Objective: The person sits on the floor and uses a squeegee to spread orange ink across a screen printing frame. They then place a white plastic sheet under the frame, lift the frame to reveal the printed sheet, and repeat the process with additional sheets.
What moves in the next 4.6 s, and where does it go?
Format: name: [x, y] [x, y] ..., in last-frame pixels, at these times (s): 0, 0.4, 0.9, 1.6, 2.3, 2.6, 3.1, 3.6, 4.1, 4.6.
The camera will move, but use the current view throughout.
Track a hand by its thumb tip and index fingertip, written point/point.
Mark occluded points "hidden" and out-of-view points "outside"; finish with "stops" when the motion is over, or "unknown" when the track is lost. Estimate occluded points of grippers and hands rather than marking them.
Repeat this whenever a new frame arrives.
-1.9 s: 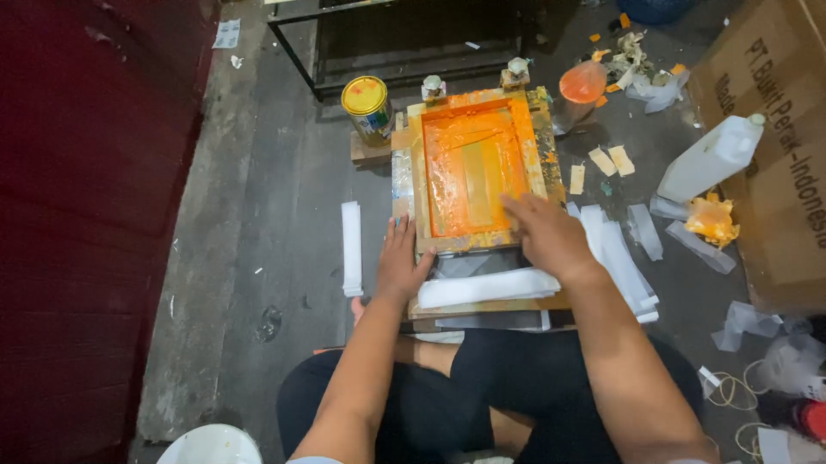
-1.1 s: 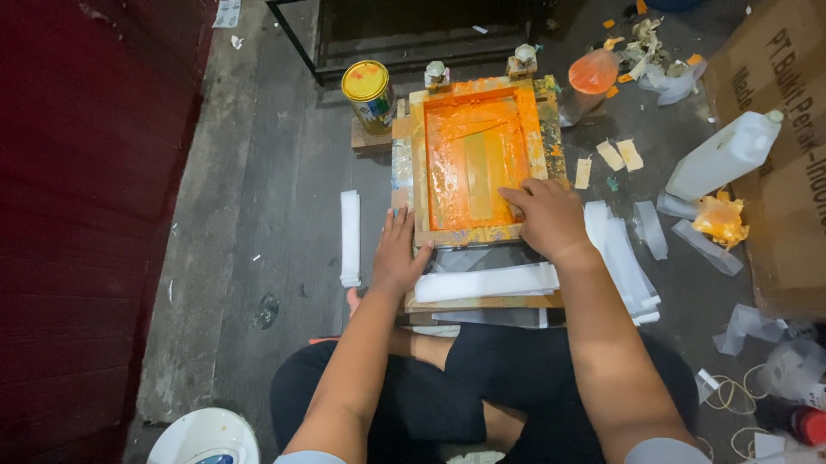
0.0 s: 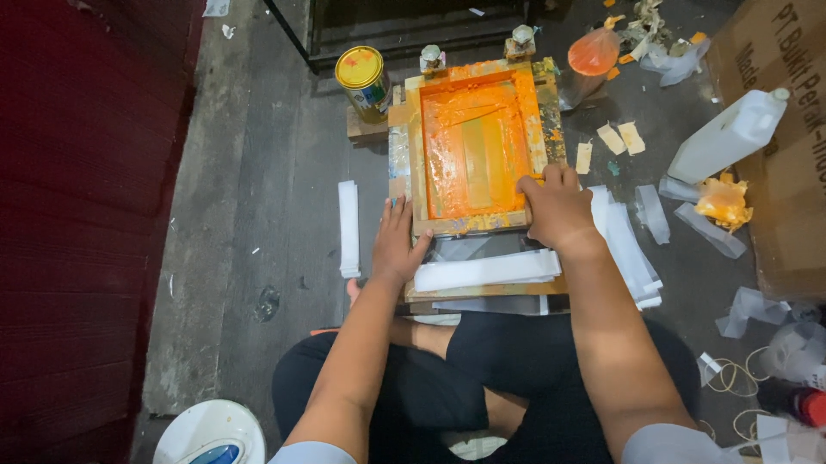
wooden screen printing frame with orange ink: [475, 150] [474, 149] [477, 146] [475, 131] [473, 113] [472, 109] [478, 105] [479, 110] [481, 125] [479, 143]
wooden squeegee: [550, 192] [551, 193] [550, 192] [559, 171] [563, 130] [564, 121] [573, 114] [573, 125] [567, 153] [562, 182]
translucent white plastic strip: hidden hidden hidden [481, 209] [481, 209] [481, 209] [484, 187] [495, 197] [510, 241] [534, 317]
left hand: [431, 230]/[411, 201] [431, 230]/[410, 201] [442, 240]/[410, 202] [438, 239]/[411, 199] [429, 230]/[410, 199] [446, 235]/[447, 223] [472, 244]/[481, 219] [470, 248]/[479, 228] [449, 254]/[454, 236] [421, 283]/[427, 270]
right hand: [533, 232]/[522, 192] [526, 231]/[522, 194] [526, 227]/[519, 191] [533, 204]/[528, 169] [531, 161]/[542, 126] [531, 146]/[540, 112] [528, 145]/[541, 106] [526, 157]/[535, 121] [525, 177]/[532, 146] [526, 211]/[516, 174]

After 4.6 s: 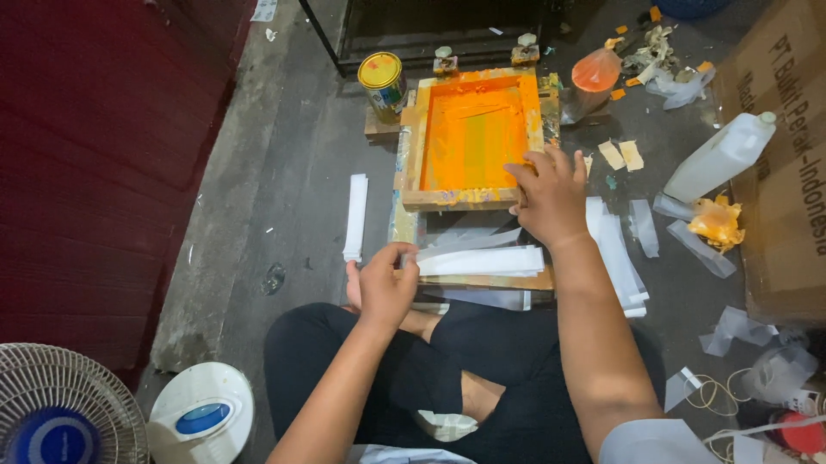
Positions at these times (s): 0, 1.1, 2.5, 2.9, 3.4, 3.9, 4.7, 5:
wooden squeegee: [545, 177] [541, 207] stops
translucent white plastic strip: [467, 244] [428, 194] [464, 223] [468, 221] [486, 232] [497, 232] [479, 215] [466, 200]
left hand: [409, 259]/[416, 249] [416, 241]/[412, 235] [443, 270]/[443, 269] [428, 256]/[454, 270] [388, 247]/[448, 250] [479, 280]/[481, 264] [464, 264]/[465, 262] [458, 256]/[458, 252]
right hand: [517, 208]/[509, 171] [449, 233]/[455, 202] [491, 171]/[480, 174] [502, 169]/[492, 181] [519, 164]/[508, 186] [532, 163]/[510, 188] [499, 163]/[465, 156] [461, 199]/[441, 194]

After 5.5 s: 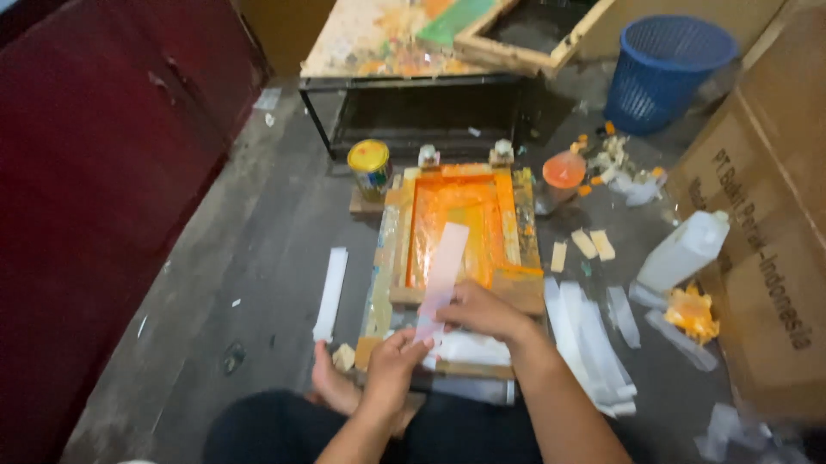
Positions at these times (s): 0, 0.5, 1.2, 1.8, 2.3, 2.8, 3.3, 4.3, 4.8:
translucent white plastic strip: [441, 281] [456, 297] [467, 309] [447, 314] [345, 283] [331, 284] [332, 287] stops
left hand: [431, 340]/[434, 335] [441, 348]/[440, 338] [448, 356]/[452, 351] [426, 362]/[427, 352] [323, 327]/[327, 318] [324, 331]/[327, 318] [313, 326]/[316, 315] [316, 325]/[317, 318] [325, 305]/[315, 300]
right hand: [435, 315]/[433, 321] [451, 277]/[453, 287] [485, 246]/[475, 253] [467, 252]/[463, 251] [360, 241]/[360, 232] [334, 239]/[327, 234] [339, 246]/[336, 243] [323, 257]/[329, 245] [353, 292]/[349, 267]

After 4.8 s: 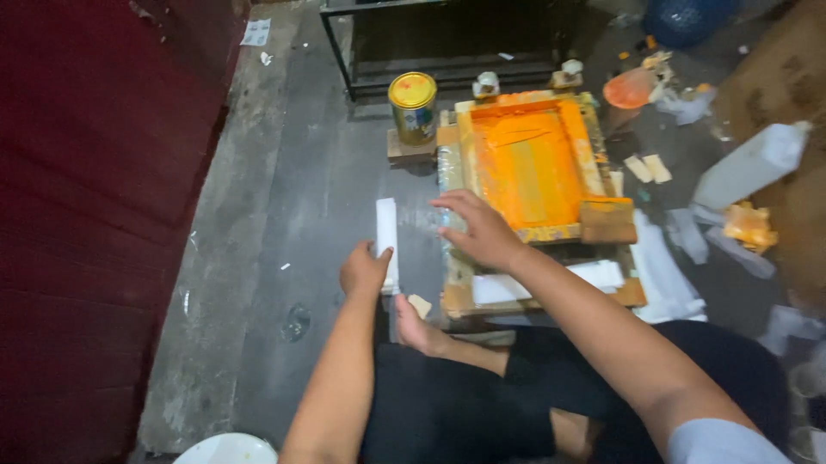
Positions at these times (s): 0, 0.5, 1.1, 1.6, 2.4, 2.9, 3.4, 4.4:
translucent white plastic strip: hidden [549, 274] [538, 274] [536, 273] [544, 266] [512, 232] [525, 221] [539, 242]
left hand: [388, 249]/[371, 245] [496, 286]/[492, 270] [499, 294]/[495, 266] [497, 293]/[495, 269] [502, 283]/[494, 253] [470, 230]/[495, 210] [508, 243]/[527, 225] [515, 255]/[541, 273]
right hand: [443, 233]/[433, 206] [611, 251]/[603, 241] [583, 283]/[571, 257] [585, 280]/[573, 257] [588, 276]/[581, 247] [543, 254]/[544, 232] [517, 263]/[534, 261] [537, 247]/[539, 248]

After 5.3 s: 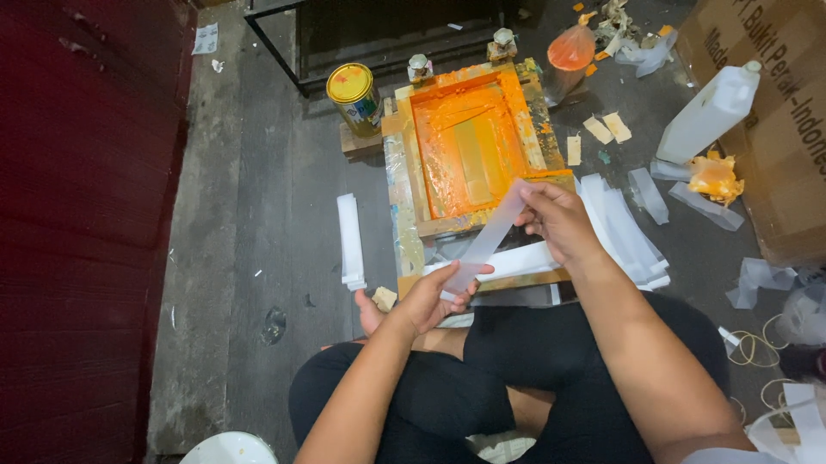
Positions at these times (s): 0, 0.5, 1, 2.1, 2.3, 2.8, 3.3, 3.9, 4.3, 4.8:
translucent white plastic strip: [488, 240] [496, 245] [498, 241] [486, 232] [490, 224] [492, 225] [493, 227] [493, 225] [479, 220] [481, 213]
left hand: [458, 258]/[485, 269] [474, 284]/[477, 272] [470, 276]/[487, 277] [460, 265]/[478, 263] [460, 265]/[478, 264] [459, 266]/[478, 264] [459, 267]/[475, 271] [456, 264]/[467, 258] [438, 253]/[443, 259] [404, 257]/[428, 242]
right hand: [522, 193]/[517, 193] [531, 184]/[520, 173] [533, 180]/[512, 176] [458, 254]/[446, 241] [460, 244]/[450, 235] [494, 203]/[481, 203] [524, 186]/[508, 182] [531, 186]/[530, 175] [536, 188]/[532, 179] [530, 192]/[525, 184]

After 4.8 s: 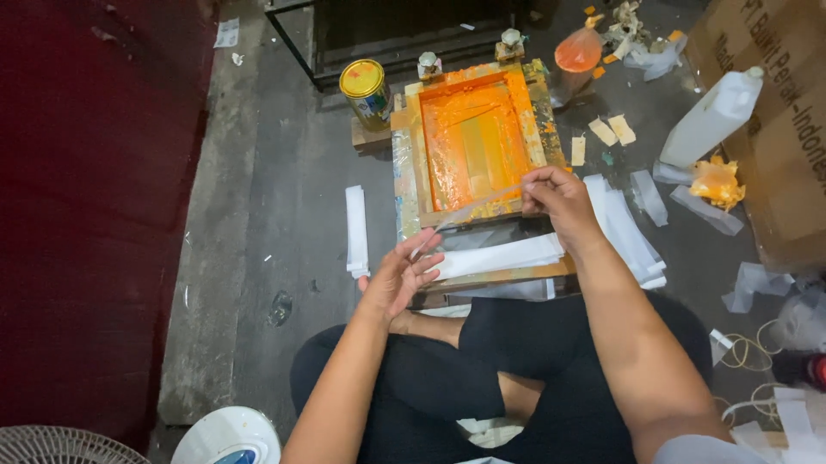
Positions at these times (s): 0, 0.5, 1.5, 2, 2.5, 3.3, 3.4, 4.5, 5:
wooden screen printing frame with orange ink: [475, 143] [475, 143] [473, 143] [474, 137] [469, 97] [467, 85] [468, 85] stops
wooden squeegee: [558, 184] [558, 184] [552, 189] [551, 178] [561, 98] [555, 74] [555, 74] [570, 73] [569, 75]
translucent white plastic strip: [480, 205] [464, 230] [449, 236] [458, 241] [466, 231] [476, 170] [476, 170] [486, 169] [480, 178]
left hand: [404, 243]/[428, 231] [423, 262]/[417, 242] [413, 267]/[406, 246] [418, 267]/[415, 244] [432, 264]/[428, 238] [483, 214]/[468, 193] [484, 212]/[468, 192] [497, 212]/[477, 194] [485, 224]/[468, 200]
right hand: [527, 186]/[523, 178] [513, 206]/[515, 193] [521, 217]/[521, 176] [525, 202]/[522, 181] [525, 129]/[521, 102] [525, 108]/[514, 88] [524, 110]/[513, 89] [530, 113]/[520, 94] [528, 114]/[519, 96]

